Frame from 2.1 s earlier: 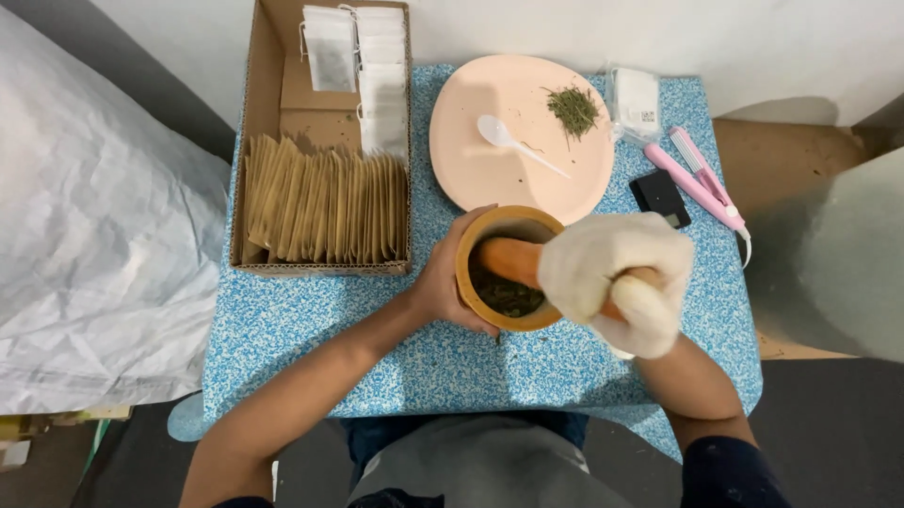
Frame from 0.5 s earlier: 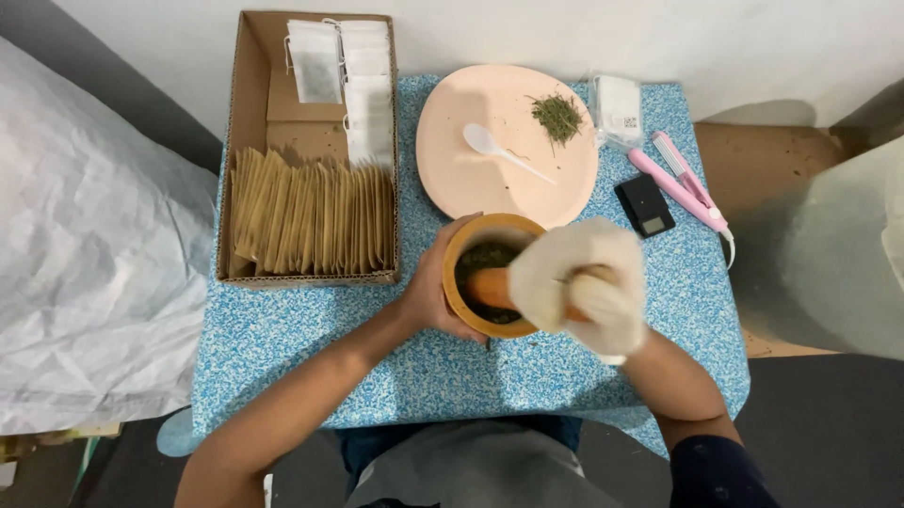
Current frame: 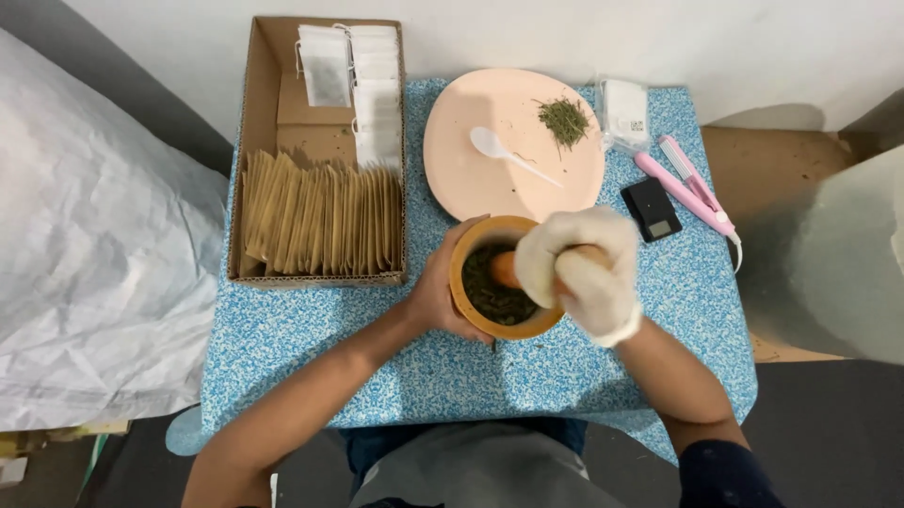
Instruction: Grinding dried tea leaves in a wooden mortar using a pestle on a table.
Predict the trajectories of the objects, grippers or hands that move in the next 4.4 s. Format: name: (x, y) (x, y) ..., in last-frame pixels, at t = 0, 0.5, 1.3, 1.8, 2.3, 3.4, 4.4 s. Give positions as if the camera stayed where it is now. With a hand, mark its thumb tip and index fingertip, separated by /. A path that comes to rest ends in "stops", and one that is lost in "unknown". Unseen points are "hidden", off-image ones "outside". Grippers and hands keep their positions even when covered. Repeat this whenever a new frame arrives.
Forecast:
right hand: (552, 277)/(549, 308) (577, 261)/(549, 293) (565, 276)/(562, 316) (563, 277)/(562, 319) (569, 263)/(565, 310) (563, 265)/(557, 298) (578, 266)/(552, 308)

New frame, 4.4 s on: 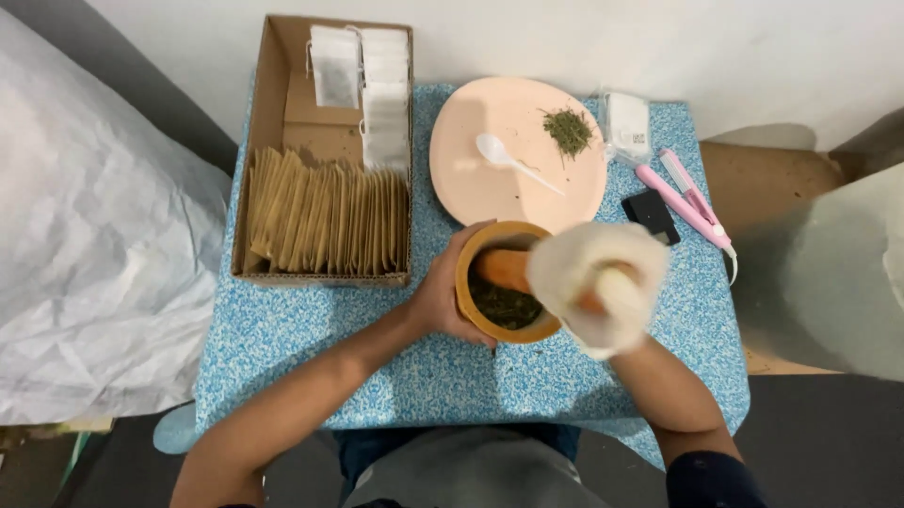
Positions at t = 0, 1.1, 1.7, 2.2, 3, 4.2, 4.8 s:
wooden pestle: (521, 271) (538, 276) (530, 280) (522, 267) (531, 289) (518, 290) (517, 283)
right hand: (594, 274)/(564, 315) (614, 286)/(593, 333) (608, 301)/(564, 329) (588, 269)/(558, 304) (575, 275)/(562, 315) (579, 286)/(546, 329) (596, 278)/(555, 318)

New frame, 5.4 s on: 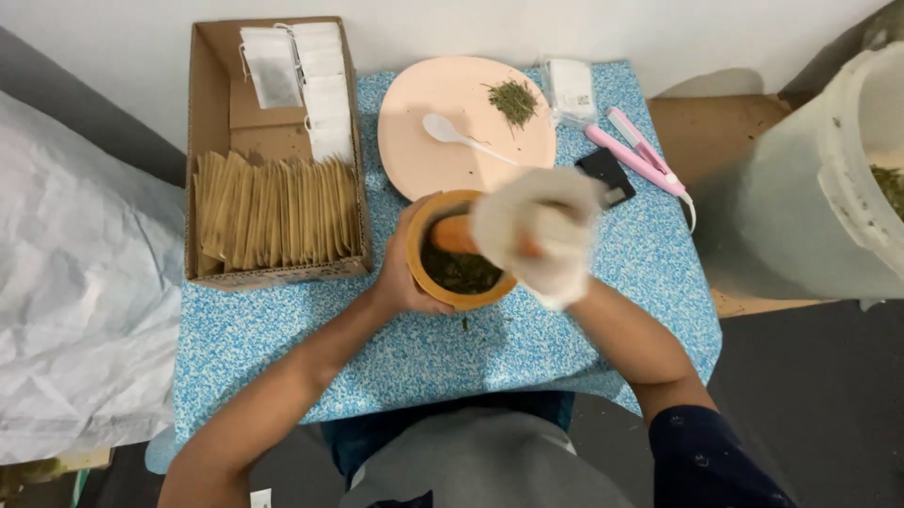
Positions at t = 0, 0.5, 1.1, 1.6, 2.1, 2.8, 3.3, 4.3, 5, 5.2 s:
wooden pestle: (468, 236) (499, 247) (497, 263) (479, 257) (430, 232) (466, 224) (455, 238) (438, 231) (456, 210) (441, 211)
left hand: (451, 315)/(430, 189) (454, 310)/(437, 204) (455, 312)/(440, 209) (467, 323)/(433, 195) (460, 319)/(433, 194) (457, 312)/(426, 193) stops
right hand: (476, 196)/(479, 255) (536, 169)/(516, 226) (502, 164)/(493, 193) (524, 159)/(506, 204) (434, 178)/(453, 246) (466, 174)/(482, 233) (471, 213)/(485, 258) (476, 213)/(475, 249) (490, 211)/(494, 249) (463, 204)/(471, 249)

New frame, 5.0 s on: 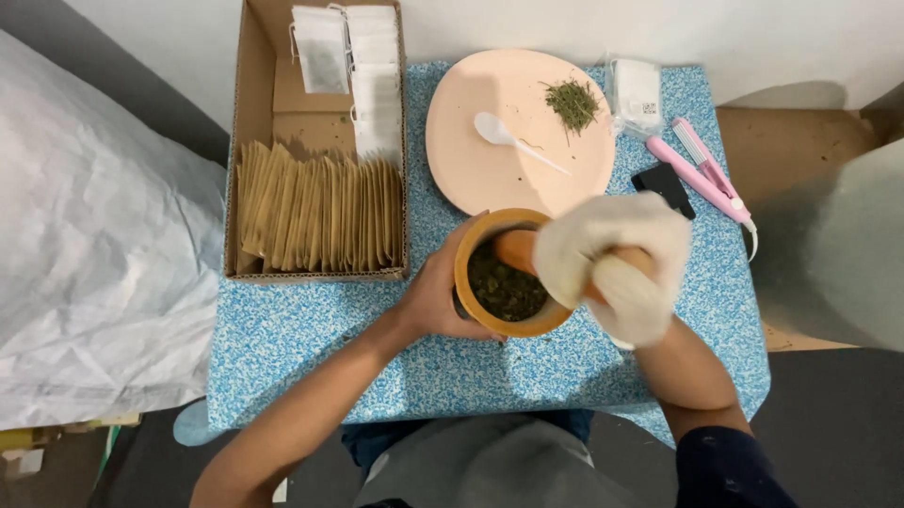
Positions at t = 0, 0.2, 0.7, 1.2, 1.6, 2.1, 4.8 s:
wooden pestle: (528, 253) (512, 252) (545, 264) (515, 284) (502, 290) (501, 260) (509, 281)
right hand: (568, 259)/(566, 300) (540, 249)/(539, 295) (537, 259)/(542, 305) (533, 273)/(544, 317) (531, 280)/(538, 318) (529, 247)/(530, 288) (545, 219)/(533, 275)

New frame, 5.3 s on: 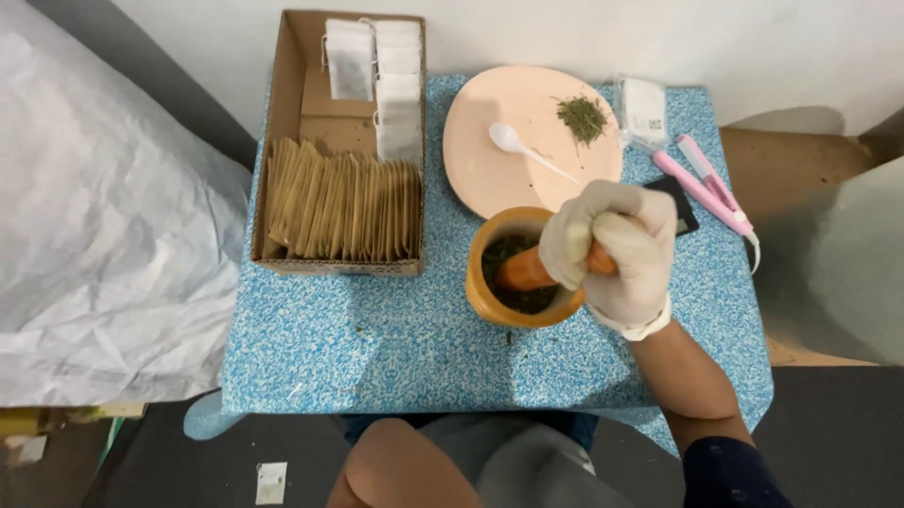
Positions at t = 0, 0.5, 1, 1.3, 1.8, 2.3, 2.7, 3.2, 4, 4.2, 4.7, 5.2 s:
wooden pestle: (537, 267) (563, 262) (535, 262) (532, 267) (530, 259) (533, 246) (538, 240) (540, 252) (527, 275) (520, 274) (523, 250) (539, 256)
right hand: (587, 220)/(576, 259) (620, 209)/(616, 249) (570, 220)/(555, 258) (585, 222)/(552, 268) (572, 223)/(561, 285) (566, 245)/(566, 286) (563, 224)/(563, 280) (558, 233)/(565, 279) (549, 248)/(548, 291) (543, 247)/(539, 290) (557, 231)/(553, 272) (552, 243)/(557, 284)

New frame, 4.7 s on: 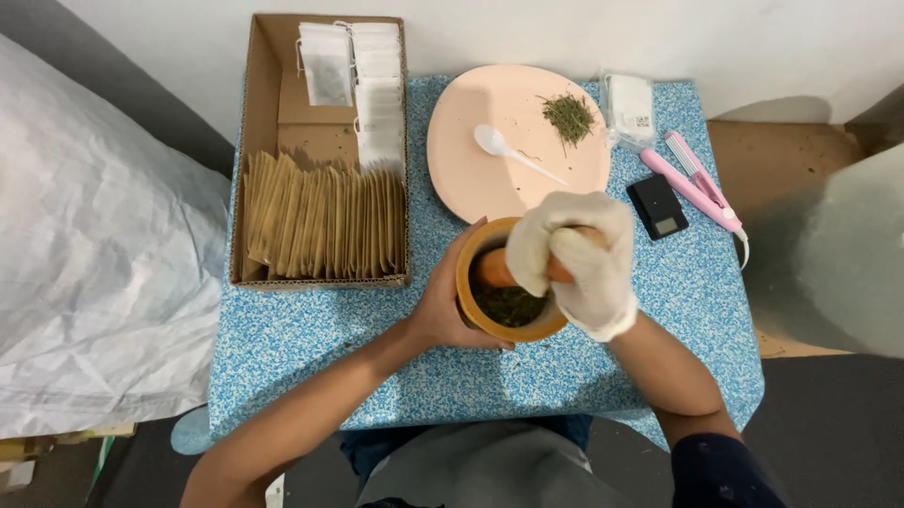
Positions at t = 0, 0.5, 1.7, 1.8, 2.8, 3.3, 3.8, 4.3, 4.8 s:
wooden pestle: (507, 268) (523, 274) (517, 263) (522, 262) (531, 268) (519, 289) (521, 260) (507, 271) (526, 256)
right hand: (541, 247)/(538, 290) (536, 260)/(542, 304) (552, 241)/(554, 284) (553, 238)/(557, 286) (551, 230)/(549, 279) (547, 253)/(543, 298) (561, 225)/(553, 256) (548, 248)/(539, 287) (564, 219)/(560, 245)

